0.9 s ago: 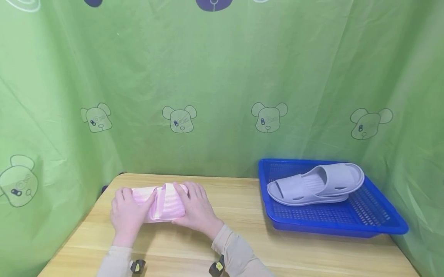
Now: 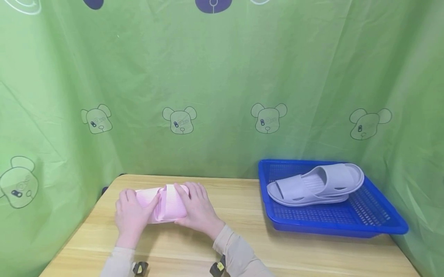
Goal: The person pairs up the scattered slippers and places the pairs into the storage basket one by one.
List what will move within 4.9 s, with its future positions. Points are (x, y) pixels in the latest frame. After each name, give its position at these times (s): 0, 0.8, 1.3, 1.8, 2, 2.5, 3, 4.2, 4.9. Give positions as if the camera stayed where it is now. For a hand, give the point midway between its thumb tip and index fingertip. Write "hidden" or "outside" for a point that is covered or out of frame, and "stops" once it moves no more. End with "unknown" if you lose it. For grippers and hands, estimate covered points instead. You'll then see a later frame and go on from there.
pair of pink slippers: (161, 204) (163, 202) (169, 198) (175, 194) (177, 194) (180, 192) (185, 193) (206, 190) (212, 188)
left hand: (160, 195) (161, 192) (165, 190) (170, 190) (171, 190) (170, 189) (169, 190) (177, 196) (187, 199)
right hand: (187, 202) (189, 199) (195, 195) (202, 191) (203, 191) (206, 189) unknown

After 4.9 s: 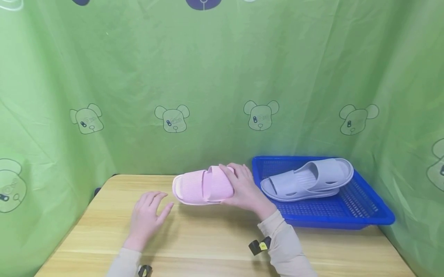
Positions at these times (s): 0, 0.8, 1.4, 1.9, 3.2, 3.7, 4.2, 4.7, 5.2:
pair of pink slippers: (207, 186) (215, 185) (223, 182) (228, 181) (249, 178) (260, 178) (269, 179) (281, 180) (290, 181)
left hand: (181, 198) (186, 199) (193, 200) (199, 200) (220, 199) (230, 199) (237, 198) (246, 196) (254, 194)
right hand: (231, 183) (239, 183) (248, 181) (252, 180) (275, 179) (287, 179) (297, 180) (309, 181) (319, 182)

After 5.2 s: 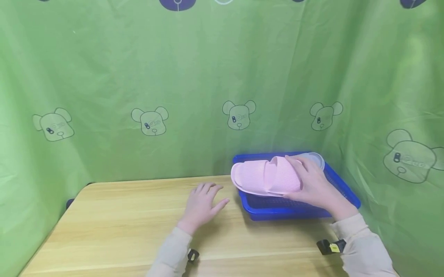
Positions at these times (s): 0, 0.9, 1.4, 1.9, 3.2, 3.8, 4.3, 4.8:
pair of pink slippers: (269, 177) (284, 177) (286, 176) (288, 176) (285, 182) (283, 185) (282, 187) (281, 189)
left hand: (236, 192) (252, 193) (255, 192) unknown
right hand: (295, 176) (308, 177) (311, 176) (311, 174) (305, 178) (303, 180) (301, 183) (299, 184)

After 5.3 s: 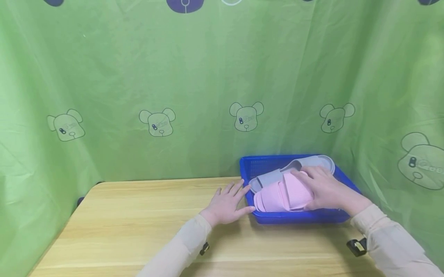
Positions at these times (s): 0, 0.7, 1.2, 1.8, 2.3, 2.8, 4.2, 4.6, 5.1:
right hand: (308, 189) (306, 190) (306, 189) (298, 187) (300, 187) (302, 187) stops

